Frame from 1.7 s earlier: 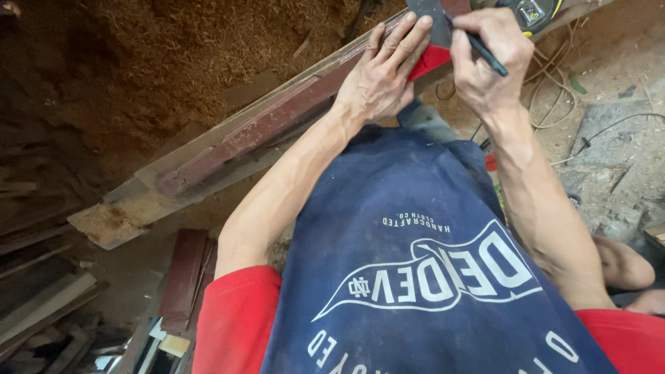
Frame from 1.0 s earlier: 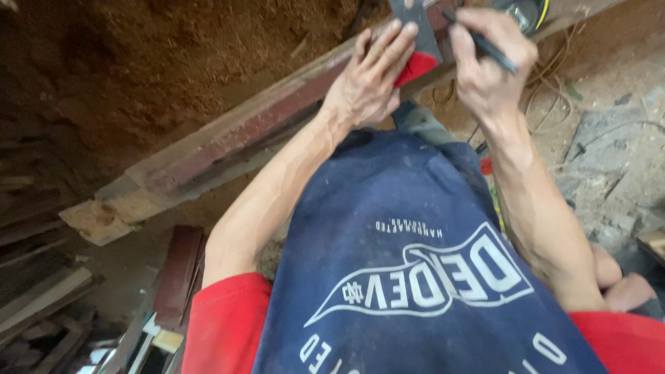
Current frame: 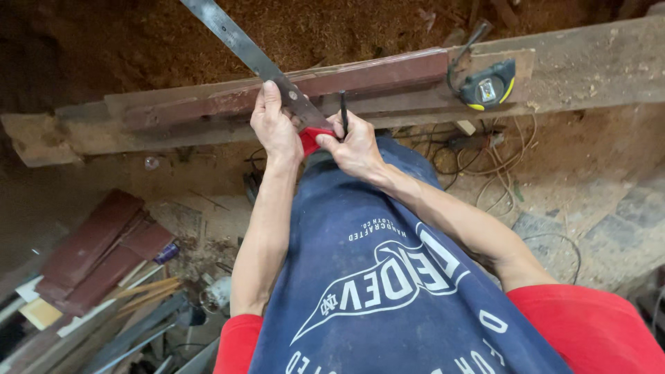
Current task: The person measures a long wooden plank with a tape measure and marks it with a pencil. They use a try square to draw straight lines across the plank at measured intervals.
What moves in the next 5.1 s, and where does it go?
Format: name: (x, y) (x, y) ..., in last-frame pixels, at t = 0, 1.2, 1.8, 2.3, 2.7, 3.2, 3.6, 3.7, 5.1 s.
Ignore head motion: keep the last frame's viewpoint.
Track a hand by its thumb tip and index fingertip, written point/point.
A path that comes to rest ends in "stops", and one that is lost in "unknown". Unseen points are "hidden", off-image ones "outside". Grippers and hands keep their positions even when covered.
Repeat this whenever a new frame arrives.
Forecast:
steel try square with red handle: (265, 69) (141, 163) (147, 132) (141, 127) (143, 127) (141, 124) (140, 123) (141, 123) (146, 130)
black pencil: (344, 114) (281, 111) (278, 107) (272, 108) (293, 120) (266, 117) (278, 116) (276, 115) (269, 110)
left hand: (268, 83)/(282, 82) (195, 136)/(190, 119) (215, 118)/(214, 106) (219, 111)/(221, 103) (219, 111)/(222, 103) (217, 108)/(220, 102) (215, 107)/(217, 101) (216, 107)/(219, 101) (221, 110)/(225, 103)
right hand: (319, 136)/(333, 128) (250, 120)/(271, 124) (250, 110)/(266, 121) (248, 110)/(262, 118) (287, 107)/(287, 120) (246, 107)/(252, 104) (254, 106)/(257, 103) (255, 108)/(254, 105) (249, 106)/(246, 102)

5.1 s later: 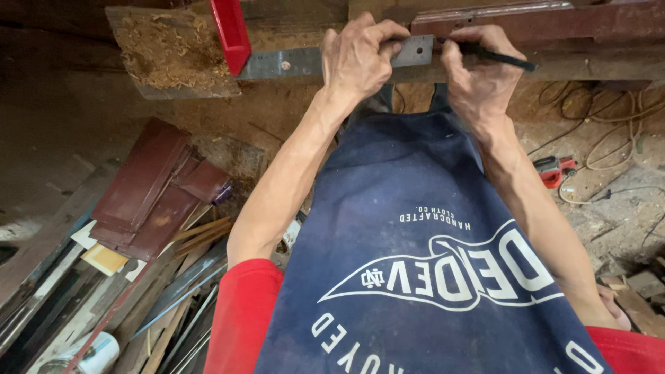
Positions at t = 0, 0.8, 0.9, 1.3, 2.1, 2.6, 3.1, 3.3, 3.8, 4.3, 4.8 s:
steel try square with red handle: (295, 62) (365, 49) (355, 45) (369, 49) (382, 66) (370, 69) (370, 66) (365, 69) (364, 86) (373, 76) (369, 71)
black pencil: (488, 55) (469, 22) outside outside outside outside outside outside outside outside outside
left hand: (398, 44)/(403, 34) (258, 41)/(261, 29) (263, 73)/(269, 59) (397, 80)/(379, 87) (478, 3)/outside outside/(374, 4) (455, 10)/(375, 25) (432, 35)/(372, 38) (444, 21)/(366, 45) (464, 14)/(373, 17) (463, 11)/(377, 9)
right hand: (455, 46)/(456, 40) (425, 77)/(453, 53) (437, 57)/(467, 33) outside outside outside outside outside (414, 14)/outside (429, 3)/outside outside

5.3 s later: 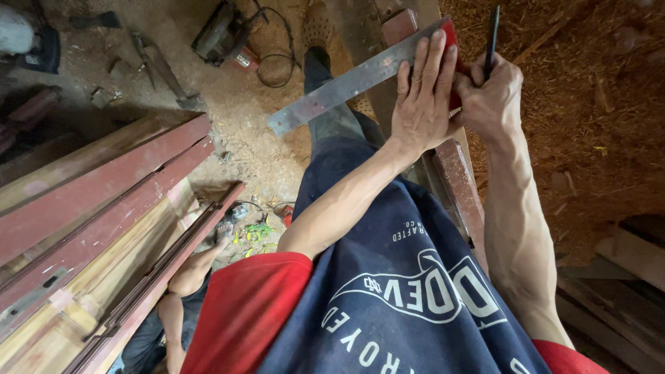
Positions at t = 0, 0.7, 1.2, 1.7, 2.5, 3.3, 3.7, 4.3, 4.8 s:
steel try square with red handle: (376, 70) (378, 70) (378, 66) (380, 66) (382, 66) (385, 63) (383, 41) outside outside
black pencil: (492, 42) (481, 54) (481, 54) (532, 16) (499, 2) outside (524, 31) (392, 24) (436, 79)
left hand: (466, 111)/(449, 49) (469, 110)/(451, 49) (468, 105)/(451, 47) (478, 98)/(454, 45) (480, 98)/(455, 48) (487, 95)/(461, 44) (447, 101)/(430, 55) outside outside
right hand: (464, 78)/(477, 83) (470, 72)/(471, 83) (468, 68)/(467, 69) (507, 41)/(492, 50) (459, 9)/(456, 11) outside (466, 62)/(488, 60) (344, 40)/(372, 52) (402, 85)/(412, 107)

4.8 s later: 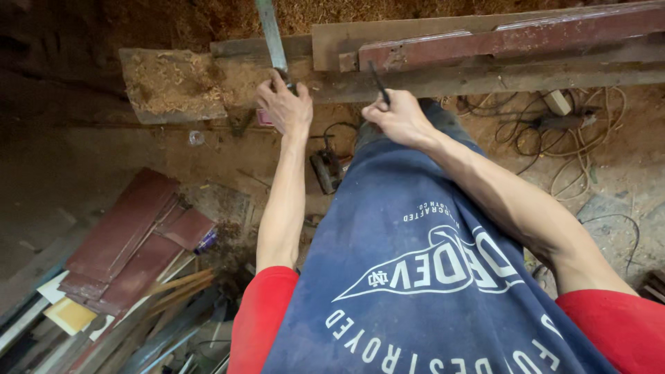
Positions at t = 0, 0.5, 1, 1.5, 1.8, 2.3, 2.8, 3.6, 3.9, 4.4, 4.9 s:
steel try square with red handle: (276, 57) (251, 67) (252, 47) (259, 29) (262, 35) stops
black pencil: (379, 84) (436, 66) (414, 67) (466, 46) (649, 37) outside outside (620, 54) (658, 50) outside outside
black and yellow tape measure: hidden hidden hidden hidden outside outside outside (639, 57) (603, 48) (583, 51) (587, 46)
left hand: (301, 84)/(272, 71) (256, 81)/(254, 76) (253, 51)/(236, 40) (289, 57)/(269, 50) (492, 70)/(490, 58) (567, 54)/outside (598, 37)/(604, 37) (585, 72)/(575, 66) (550, 71)/(540, 65) (570, 44)/(541, 45) (571, 39)/(539, 43)
right hand: (365, 112)/(386, 113) (408, 91)/(433, 96) (391, 98)/(412, 98) (433, 65)/(454, 78) (600, 29)/(606, 42) outside outside (584, 81)/(583, 67) (624, 62)/(628, 64) (662, 35)/outside (652, 36)/outside

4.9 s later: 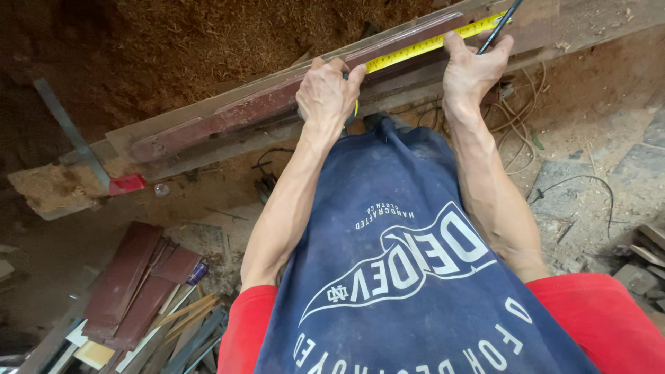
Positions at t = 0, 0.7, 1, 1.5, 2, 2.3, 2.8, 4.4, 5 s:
black pencil: (500, 26) (503, 34) (505, 33) (511, 30) (508, 25) (510, 20) (523, 8) (313, 79) hidden
black and yellow tape measure: (345, 99) (354, 101) (355, 102) (356, 104) (356, 102) (356, 103) (270, 136) (165, 195) (92, 252)
left hand: (364, 69)/(343, 75) (369, 65)/(349, 72) (368, 65)/(349, 75) (370, 64)/(350, 75) (370, 63)/(352, 77) (370, 63)/(351, 75) (280, 95)/(265, 101) (191, 148)/(178, 153) (138, 186)/(128, 191)
right hand: (454, 32)/(483, 32) (460, 28)/(487, 36) (460, 27)/(486, 36) (463, 27)/(487, 37) (465, 23)/(485, 32) (467, 22)/(484, 33) (472, 19)/(490, 17) (319, 99)/(315, 93) unknown

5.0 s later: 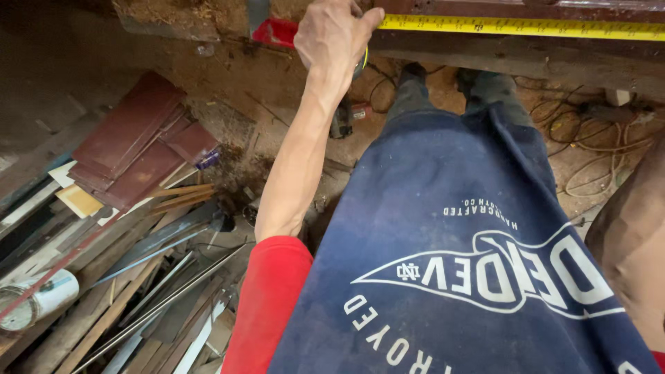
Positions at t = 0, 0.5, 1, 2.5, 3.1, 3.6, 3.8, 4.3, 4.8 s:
black and yellow tape measure: (355, 60) (361, 61) (360, 60) (493, 102) (479, 80) (491, 81) stops
left hand: (380, 14)/(356, 18) (384, 18)/(360, 20) (381, 18)/(370, 20) (547, 77)/(519, 69) (530, 49)/(502, 46) (542, 43)/(511, 37) stops

